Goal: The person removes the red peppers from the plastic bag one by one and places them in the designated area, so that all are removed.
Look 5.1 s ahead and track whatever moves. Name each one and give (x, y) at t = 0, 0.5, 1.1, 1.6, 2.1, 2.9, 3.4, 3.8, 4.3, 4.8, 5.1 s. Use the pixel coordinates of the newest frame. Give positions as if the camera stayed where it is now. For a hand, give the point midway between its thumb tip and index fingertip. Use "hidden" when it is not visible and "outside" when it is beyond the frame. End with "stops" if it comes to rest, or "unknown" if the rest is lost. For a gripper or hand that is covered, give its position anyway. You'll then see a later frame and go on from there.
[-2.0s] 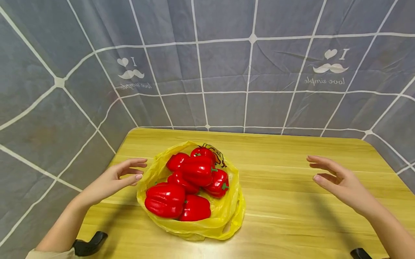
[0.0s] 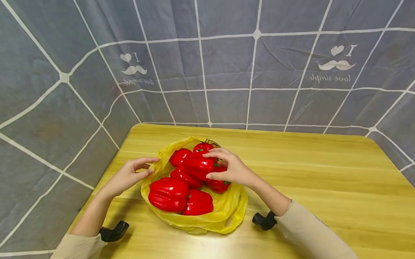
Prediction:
red bell pepper: (200, 166) (200, 167) (208, 156) (225, 145) (245, 148) (255, 156) (256, 152) (254, 149) (252, 145) (250, 139) (248, 136)
right hand: (203, 166) (204, 166) (213, 157) (231, 145) (250, 147) (258, 155) (258, 152) (256, 149) (254, 144) (251, 138) (248, 135)

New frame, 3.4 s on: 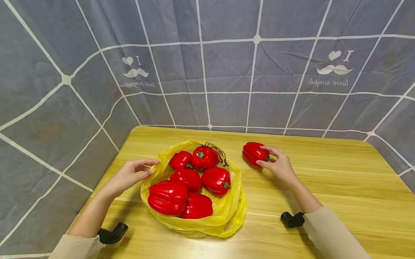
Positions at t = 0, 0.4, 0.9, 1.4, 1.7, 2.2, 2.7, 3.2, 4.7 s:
red bell pepper: (255, 154) (254, 152) (252, 147) (250, 141) (248, 138) stops
right hand: (257, 154) (256, 152) (254, 147) (251, 141) (248, 138) (247, 136) (249, 137) (250, 139) (186, 187)

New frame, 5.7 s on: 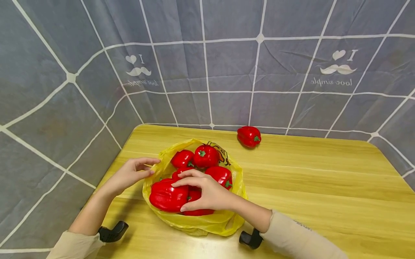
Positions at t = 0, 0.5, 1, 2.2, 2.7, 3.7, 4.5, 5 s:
red bell pepper: (169, 195) (167, 195) (167, 195) (176, 187) (183, 178) (209, 159) (245, 139) (267, 140)
right hand: (173, 199) (171, 200) (171, 200) (179, 188) (188, 179) (213, 161) (250, 141) (272, 141)

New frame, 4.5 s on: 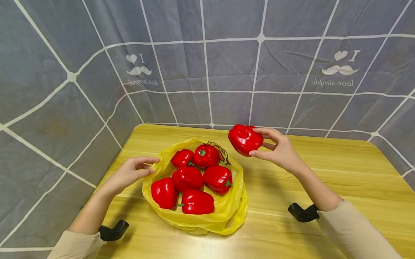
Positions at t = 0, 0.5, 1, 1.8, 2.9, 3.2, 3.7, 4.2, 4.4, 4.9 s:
red bell pepper: (245, 140) (267, 140) (277, 147) (278, 154) (275, 143) (273, 140) (271, 137) stops
right hand: (250, 142) (272, 142) (280, 148) (282, 154) (277, 141) (275, 138) (273, 135) (274, 135) (276, 136) (273, 142)

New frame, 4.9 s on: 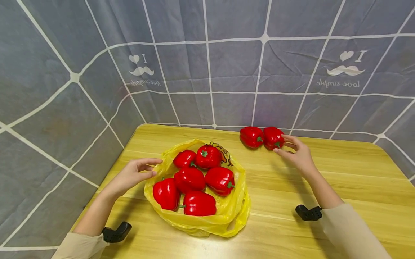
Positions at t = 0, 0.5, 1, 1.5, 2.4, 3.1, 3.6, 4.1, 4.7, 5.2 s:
red bell pepper: (220, 181) (220, 181) (220, 181) (220, 181) (220, 181) (220, 180) (219, 181) (220, 179) (229, 166) (241, 161)
right hand: (276, 143) (260, 154) (236, 165) (223, 175) (220, 179) (218, 180) (217, 183) (219, 179) (232, 166) (243, 161)

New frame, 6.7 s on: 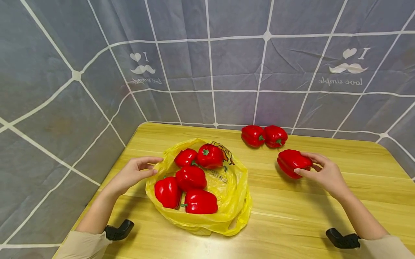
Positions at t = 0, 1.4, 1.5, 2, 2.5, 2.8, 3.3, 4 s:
red bell pepper: (294, 163) (301, 152) (301, 151) (301, 145) (300, 141) stops
right hand: (297, 162) (302, 151) (302, 149) (302, 142) (300, 138) (300, 137) (300, 136) (300, 132)

